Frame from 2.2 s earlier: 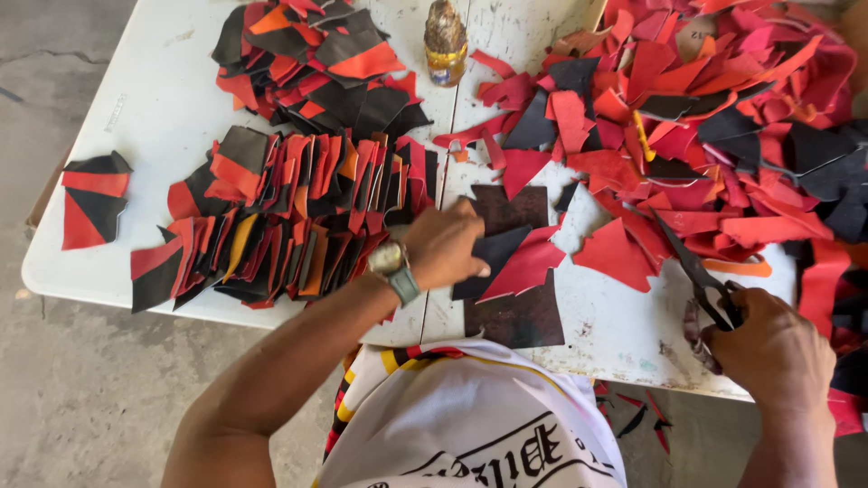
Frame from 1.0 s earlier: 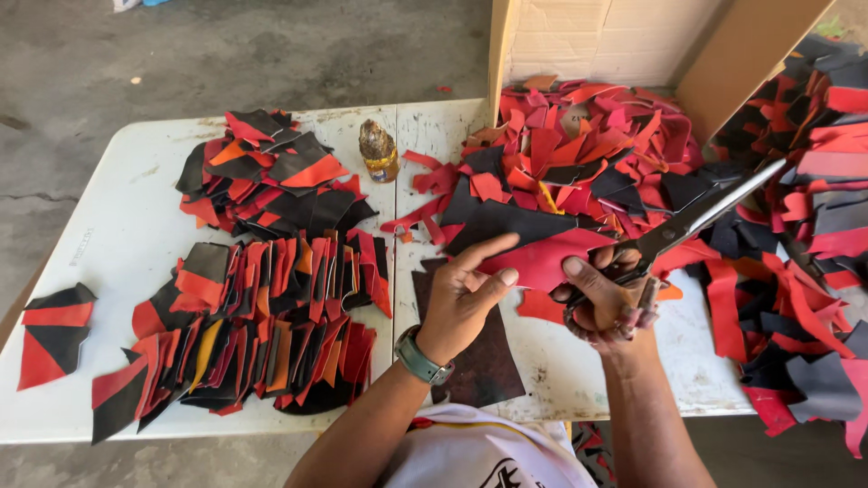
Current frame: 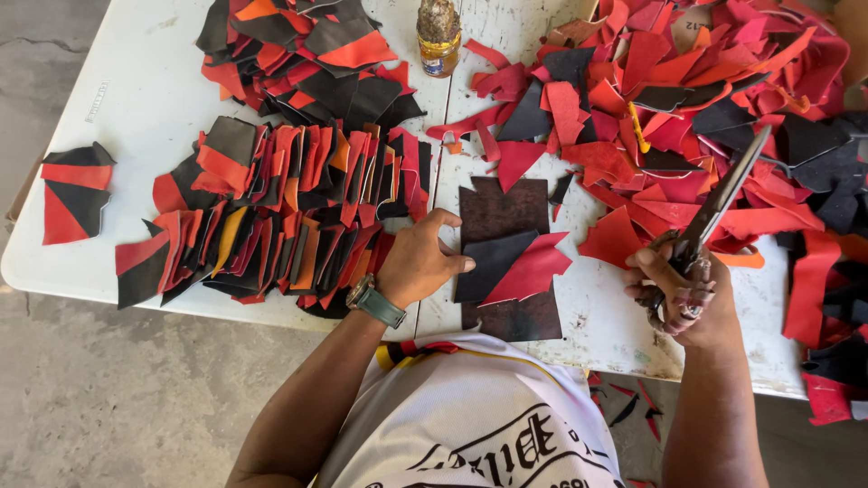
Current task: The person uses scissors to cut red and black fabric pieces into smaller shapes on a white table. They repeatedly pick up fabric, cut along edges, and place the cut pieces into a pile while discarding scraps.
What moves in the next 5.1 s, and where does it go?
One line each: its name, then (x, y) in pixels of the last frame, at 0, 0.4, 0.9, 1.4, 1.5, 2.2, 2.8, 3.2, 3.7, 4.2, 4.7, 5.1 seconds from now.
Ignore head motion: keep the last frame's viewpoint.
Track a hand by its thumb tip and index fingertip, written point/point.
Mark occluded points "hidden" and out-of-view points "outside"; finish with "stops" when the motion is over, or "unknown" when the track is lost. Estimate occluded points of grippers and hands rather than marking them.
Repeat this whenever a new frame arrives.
large scissors with wrapped handles: (692, 244) (709, 248) (712, 247) (712, 246) (713, 245) (712, 244) (665, 240) (672, 186) (694, 188) (619, 236) (620, 246) (616, 249)
black and red patchwork piece: (509, 267) (512, 268) (513, 269) (510, 269) (510, 269) (508, 267) (536, 265) (549, 207) (562, 182) (604, 160) (597, 170) (597, 179)
left hand: (471, 264)/(457, 222) (469, 247)/(452, 225) (474, 270)/(464, 236) (464, 266)/(456, 236) (463, 266)/(454, 237) (462, 270)/(451, 247) (507, 253)/(496, 229) (533, 203)/(523, 158) (550, 189)/(580, 163) (588, 159)/(626, 125) (580, 169)/(618, 137) (582, 177)/(620, 143)
right hand: (646, 252)/(655, 256) (657, 256)/(666, 258) (658, 257)/(665, 260) (654, 259)/(661, 260) (654, 259)/(661, 260) (653, 258)/(660, 261) (608, 254)/(630, 250) (596, 204)/(629, 208) (645, 221)/(630, 247) (589, 260)/(599, 257) (588, 267)/(596, 262) (585, 263)/(589, 265)

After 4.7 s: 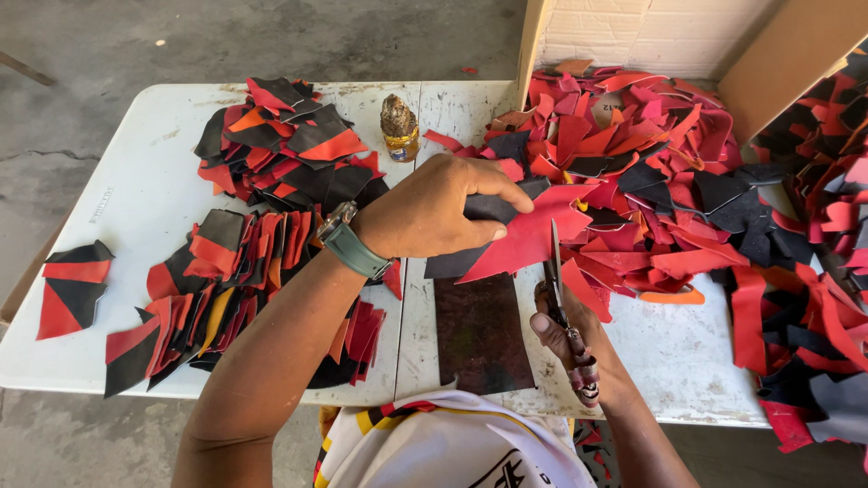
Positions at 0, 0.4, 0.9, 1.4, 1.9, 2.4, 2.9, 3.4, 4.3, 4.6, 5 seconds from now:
large scissors with wrapped handles: (557, 296) (559, 298) (558, 300) (560, 302) (566, 309) (643, 315) (656, 317) stops
black and red patchwork piece: (509, 233) (510, 241) (508, 238) (511, 258) (507, 290) (469, 319) (478, 315) (478, 316) (464, 312) (467, 314) (477, 311)
small crimson offcut: hidden hidden hidden hidden (582, 302) (582, 302) (498, 268) (640, 405) hidden hidden hidden
left hand: (494, 234)/(520, 206) (497, 240)/(522, 210) (496, 238)/(523, 208) (504, 260)/(533, 232) (507, 292)/(532, 266) (462, 306)/(464, 282) (481, 297)/(478, 281) (478, 297)/(477, 278) (471, 295)/(465, 268) (474, 295)/(466, 272) (479, 289)/(464, 268)
right hand: (527, 318)/(540, 313) (528, 314)/(538, 316) (535, 316)/(547, 334) (534, 318)/(542, 332) (534, 318)/(533, 321) (635, 331)/(659, 312) (518, 277)/(506, 244) (682, 421)/(654, 374) (522, 411)/(515, 379) (528, 387)/(530, 367) (548, 373)/(544, 355)

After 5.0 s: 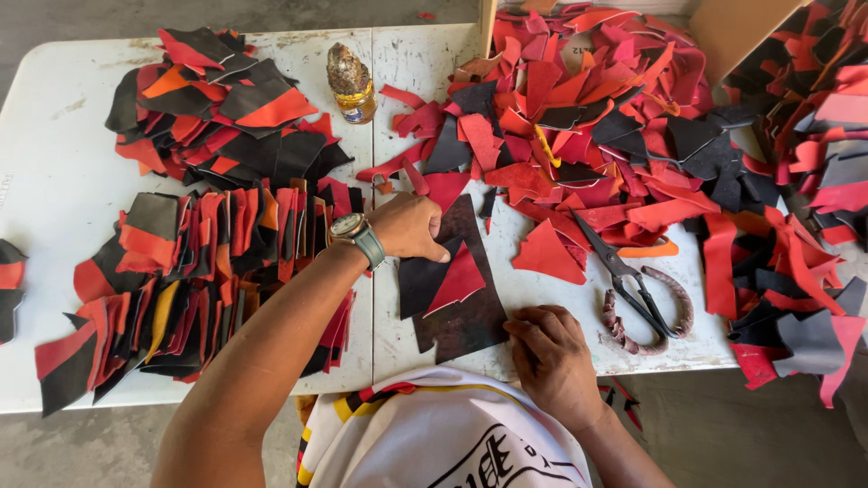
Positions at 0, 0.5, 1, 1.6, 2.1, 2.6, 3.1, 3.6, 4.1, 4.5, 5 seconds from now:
large scissors with wrapped handles: (623, 272) (623, 272) (623, 272) (623, 272) (623, 272) (623, 272) (651, 267) (653, 284) (645, 271) stops
black and red patchwork piece: (442, 281) (444, 297) (445, 296) (446, 295) (450, 298) (450, 298) (450, 298) (450, 298) (450, 298) (457, 300) (455, 304)
tapered crimson fabric scrap: hidden hidden hidden hidden hidden hidden hidden (568, 240) (562, 246) (553, 245) (504, 260)
long red fabric strip: hidden hidden hidden hidden hidden hidden hidden (536, 171) (515, 158) (496, 169) (496, 169)
left hand: (441, 260)/(423, 238) (445, 276)/(429, 253) (447, 276)/(431, 255) (448, 277)/(434, 256) (442, 241)/(430, 230) (423, 122)/(421, 109) (484, 119)/(485, 97) (522, 166)/(523, 161) (513, 162)/(510, 136) (461, 283)/(458, 245) (454, 301)/(454, 267)
right hand: (513, 343)/(509, 325) (524, 329)/(519, 318) (461, 166)/(467, 148) (524, 145)/(530, 136) (545, 128)/(550, 108) (607, 181)/(615, 159) (666, 259)/(671, 246) (668, 282)/(676, 268) (562, 234)/(573, 227) (562, 257)/(557, 233) (515, 265)/(513, 250)

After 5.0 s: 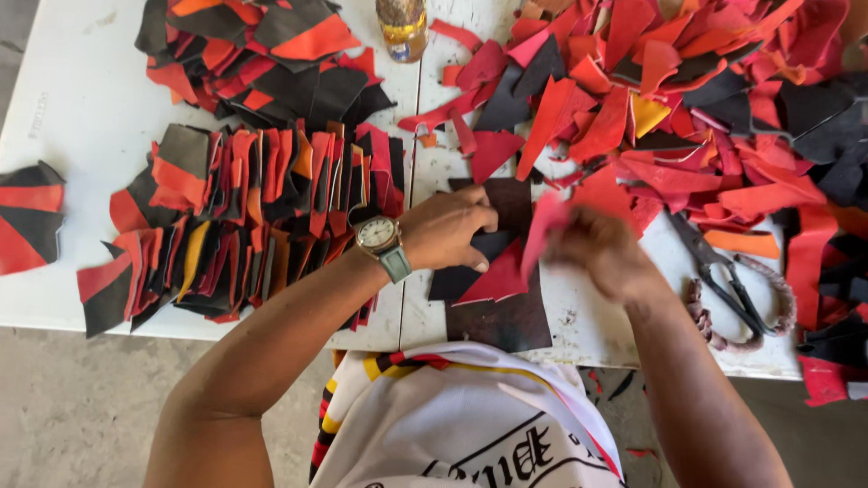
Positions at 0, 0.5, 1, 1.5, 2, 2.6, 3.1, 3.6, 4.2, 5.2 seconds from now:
black and red patchwork piece: (481, 271) (483, 266) (492, 271) (493, 269) (483, 272) (485, 270) (484, 272) (496, 272) stops
tapered crimson fabric scrap: (542, 230) (582, 210) (528, 248) (528, 246) (554, 253) (571, 264) (570, 265) (543, 258) (529, 251) (531, 249)
left hand: (481, 271)/(485, 233) (482, 245)/(469, 230) (494, 279)/(506, 253) (491, 275)/(508, 254) (490, 264)/(508, 220) (480, 249)/(498, 218) (480, 252)/(495, 226) (489, 298)/(513, 280) (493, 296)/(505, 283) (499, 276)/(507, 267)
right hand: (555, 237)/(554, 221) (601, 218)/(599, 209) (544, 242)/(550, 233) (542, 240)/(549, 233) (567, 250)/(575, 230) (586, 266)/(593, 247) (584, 266)/(591, 246) (560, 258)/(566, 240) (537, 246)/(548, 230) (543, 246)/(554, 231)

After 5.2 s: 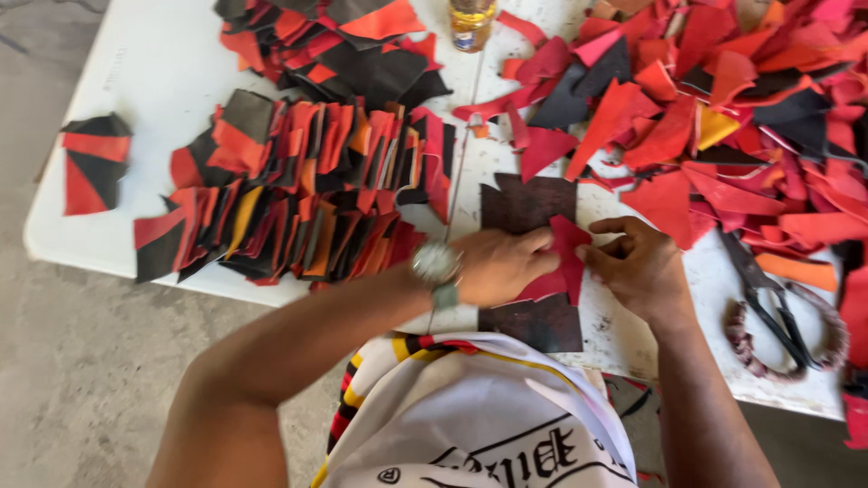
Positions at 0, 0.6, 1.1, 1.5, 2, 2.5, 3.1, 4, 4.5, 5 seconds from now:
black and red patchwork piece: (532, 275) (532, 264) (528, 261) (520, 259) (525, 256) (522, 258) (521, 260) (521, 261) (522, 267) (518, 274)
tapered crimson fabric scrap: (570, 252) (565, 247) (567, 258) (579, 263) (672, 287) stops
long red fabric strip: (605, 125) (605, 125) (605, 125) (605, 125) (605, 125) (601, 126) (693, 48) (610, 80) stops
notched red fabric scrap: hidden hidden hidden hidden hidden hidden (713, 150) (713, 150) (703, 180) (693, 244)
left hand: (533, 275)/(542, 268) (514, 293)/(549, 273) (527, 295)/(549, 274) (553, 295)/(558, 277) (533, 298)/(551, 273) (535, 296)/(549, 280) (535, 295)/(552, 280) (532, 296)/(547, 278) (527, 298)/(551, 270) (559, 232)/(552, 209)
right hand: (583, 250)/(596, 236) (580, 244)/(591, 235) (581, 252)/(593, 240) (600, 259)/(612, 239) (710, 258)/(730, 255) (627, 137)/(614, 123) (679, 91)/(680, 92) (710, 127)/(701, 118) (609, 201)/(623, 183) (624, 247)/(617, 229)

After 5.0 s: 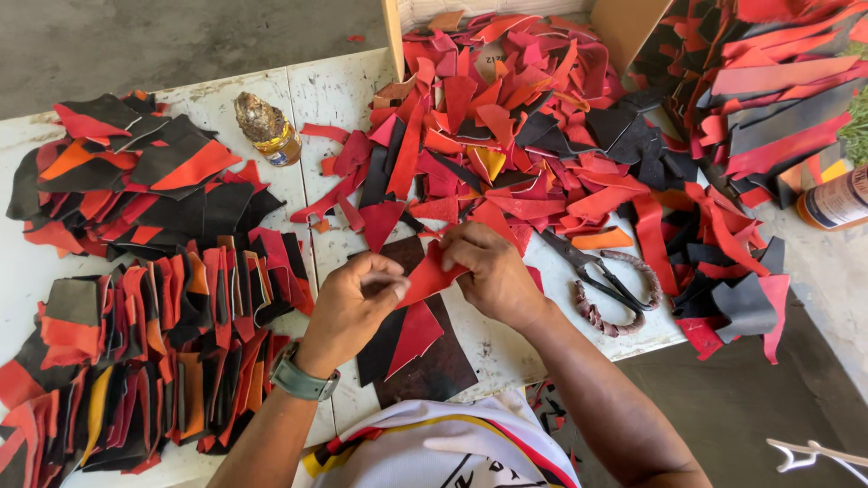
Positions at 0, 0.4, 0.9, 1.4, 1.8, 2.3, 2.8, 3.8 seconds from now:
long red fabric strip: (408, 152) (408, 152) (408, 152) (408, 152) (408, 152) (408, 152) (359, 76) (429, 116)
notched red fabric scrap: (433, 275) (450, 290) (437, 256) (442, 290) (482, 247) (482, 248) (487, 255) (487, 255)
black triangular fabric scrap: hidden hidden hidden (365, 176) (365, 176) (357, 166) (350, 156) hidden
left hand: (408, 284)/(398, 266) (441, 302)/(444, 283) (438, 280)/(441, 234) (390, 271)/(394, 241) (367, 251)/(363, 228) (396, 156)/(374, 136) (372, 123)/(365, 107) (422, 127)/(416, 120)
right hand: (465, 274)/(449, 263) (474, 266)/(466, 256) (474, 278)/(474, 252) (454, 288)/(447, 254) (500, 252)/(489, 208) (479, 250)/(466, 201) (449, 163)/(454, 145) (486, 129)/(486, 115)

